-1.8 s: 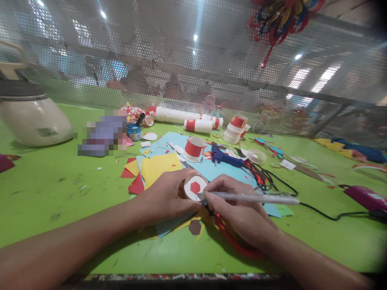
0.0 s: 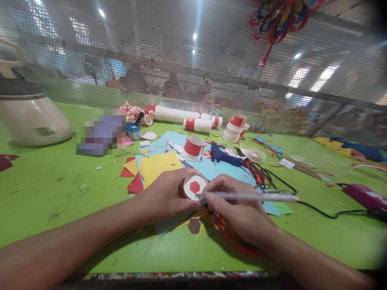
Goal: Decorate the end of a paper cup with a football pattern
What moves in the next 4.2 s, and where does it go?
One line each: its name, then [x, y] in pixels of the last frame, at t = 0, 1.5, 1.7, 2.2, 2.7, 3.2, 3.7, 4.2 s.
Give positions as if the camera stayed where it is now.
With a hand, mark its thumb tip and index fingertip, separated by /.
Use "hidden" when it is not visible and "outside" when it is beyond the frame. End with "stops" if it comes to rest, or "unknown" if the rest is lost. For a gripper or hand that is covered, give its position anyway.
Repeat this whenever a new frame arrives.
paper cup with red hexagon on its end: [194, 187] [198, 191] [200, 192] [200, 181] [202, 193] [199, 180] [198, 185] [197, 182]
silver-white pen: [248, 197] [248, 195] [248, 194] [248, 187] [251, 190] [249, 186] [249, 189] [265, 183]
left hand: [199, 203]/[203, 189] [205, 210]/[211, 186] [206, 213]/[212, 187] [203, 197]/[203, 170] unknown
right hand: [206, 196]/[206, 200] [212, 176]/[208, 176] [210, 180]/[207, 177] [209, 183]/[212, 176] [211, 180]/[213, 180] [208, 187]/[214, 180] [208, 182]/[212, 181] [228, 167]/[218, 167]

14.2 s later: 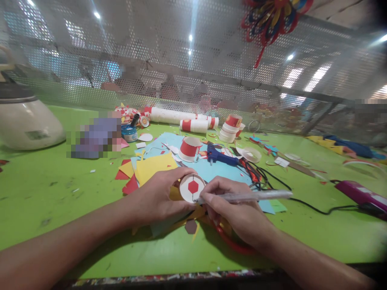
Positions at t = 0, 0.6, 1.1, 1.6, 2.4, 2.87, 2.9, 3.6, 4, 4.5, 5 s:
silver-white pen: [243, 197] [245, 196] [242, 197] [253, 192] [244, 185] [241, 192] [242, 192] [245, 197] stops
left hand: [195, 205]/[200, 180] [195, 205]/[201, 182] [195, 206]/[200, 182] [196, 205]/[201, 180] [199, 207]/[204, 182] [197, 203]/[201, 180] [196, 202]/[200, 179] [192, 200]/[195, 180] [194, 205]/[196, 181] [192, 207]/[194, 186] [192, 207]/[194, 186]
right hand: [201, 193]/[203, 201] [203, 194]/[204, 200] [202, 197]/[204, 204] [210, 181]/[210, 190] [204, 181]/[211, 177] [205, 177]/[207, 177] [208, 175]/[207, 176] [204, 189]/[205, 198] [197, 195]/[201, 199] stops

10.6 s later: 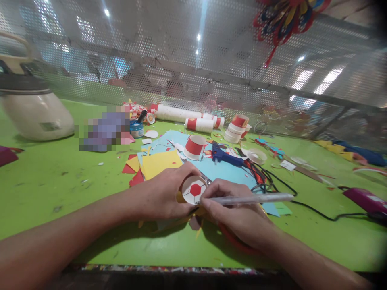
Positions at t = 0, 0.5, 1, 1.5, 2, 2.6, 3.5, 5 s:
paper cup with red hexagon on its end: [195, 189] [196, 190] [202, 195] [202, 184] [202, 190] [194, 178] [196, 191] [197, 188]
silver-white pen: [245, 200] [261, 195] [251, 199] [257, 191] [256, 193] [254, 196] [248, 189] [252, 195]
left hand: [196, 207]/[200, 185] [198, 208]/[204, 185] [207, 213]/[216, 193] [203, 200]/[206, 171] [202, 205]/[210, 177] [205, 196]/[202, 169] [198, 207]/[206, 186] [198, 207]/[206, 182]
right hand: [200, 200]/[204, 207] [211, 185]/[212, 193] [209, 183]/[208, 178] [212, 181]/[215, 177] [211, 182]/[215, 182] [206, 185]/[212, 187] [206, 187]/[211, 195] [207, 190]/[211, 200]

